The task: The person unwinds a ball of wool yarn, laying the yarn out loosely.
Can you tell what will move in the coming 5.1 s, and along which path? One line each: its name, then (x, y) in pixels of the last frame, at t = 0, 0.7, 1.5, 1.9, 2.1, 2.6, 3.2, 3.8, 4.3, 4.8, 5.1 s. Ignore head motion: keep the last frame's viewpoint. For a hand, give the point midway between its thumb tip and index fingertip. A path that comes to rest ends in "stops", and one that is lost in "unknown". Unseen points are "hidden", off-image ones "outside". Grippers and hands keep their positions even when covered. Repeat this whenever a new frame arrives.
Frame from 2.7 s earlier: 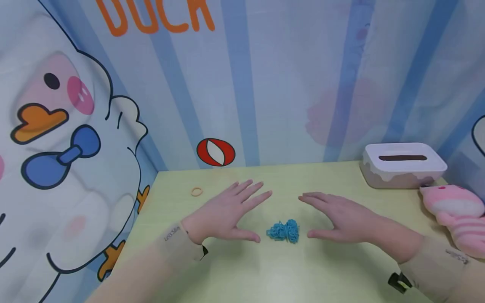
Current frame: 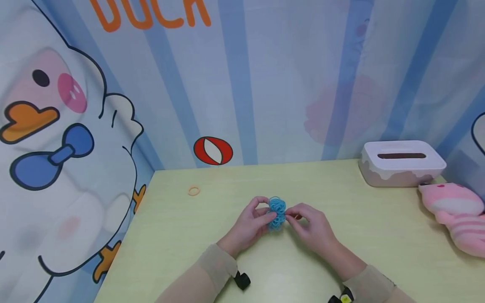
blue ball of wool yarn: (277, 214) (267, 214) (263, 213) (259, 211) (259, 210) (260, 211) (257, 210) (255, 209) (251, 207) (253, 207) (256, 207)
left hand: (272, 203) (271, 200) (266, 198) (266, 199) (266, 198) (263, 195) (261, 197) (260, 194) stops
right hand: (282, 212) (288, 210) (295, 207) (299, 205) (301, 205) (306, 203) (309, 203) (313, 201) (319, 200) (320, 200) (312, 202)

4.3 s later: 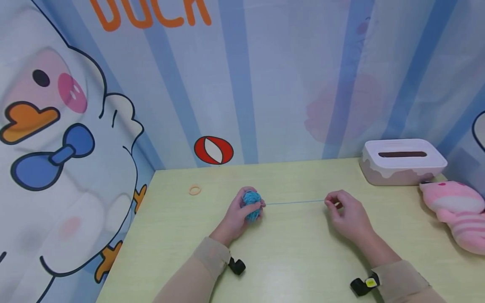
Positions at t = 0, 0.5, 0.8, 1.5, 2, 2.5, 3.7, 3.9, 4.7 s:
right hand: (320, 199) (321, 199) (313, 201) (272, 202) (281, 202) (284, 204) (304, 201) (306, 201) (320, 198)

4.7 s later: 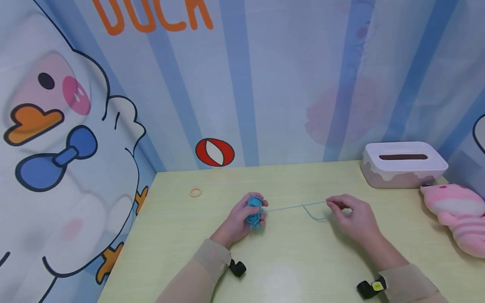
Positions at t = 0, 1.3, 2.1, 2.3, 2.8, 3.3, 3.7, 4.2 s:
blue ball of wool yarn: (255, 211) (255, 208) (249, 207) (252, 209) (249, 209) stops
right hand: (320, 200) (287, 207) (275, 210) (281, 207) (300, 201) (320, 196) (334, 196) (323, 195)

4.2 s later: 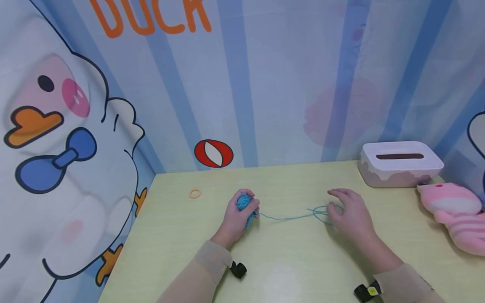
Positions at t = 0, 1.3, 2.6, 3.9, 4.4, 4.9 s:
right hand: (321, 195) (297, 198) (340, 200) (288, 199) (323, 192) (333, 201)

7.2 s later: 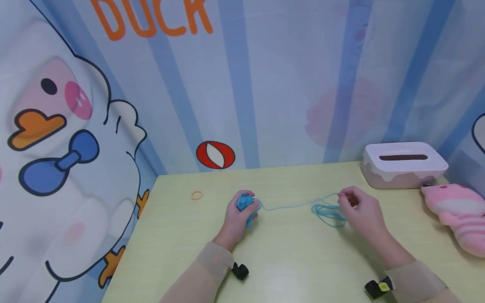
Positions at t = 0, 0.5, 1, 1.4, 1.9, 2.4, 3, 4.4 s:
right hand: (331, 192) (340, 200) (317, 195) (265, 198) (275, 199) (304, 190) (335, 195) (264, 206)

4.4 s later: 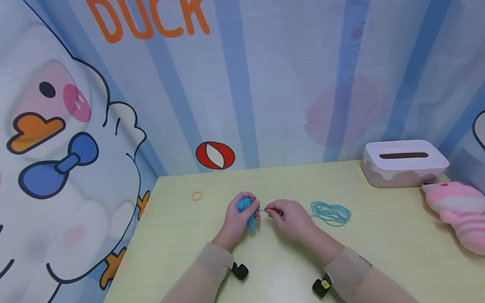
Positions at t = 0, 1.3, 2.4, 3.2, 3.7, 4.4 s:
right hand: (264, 206) (335, 195) (279, 197) (285, 196) (313, 191) (337, 195)

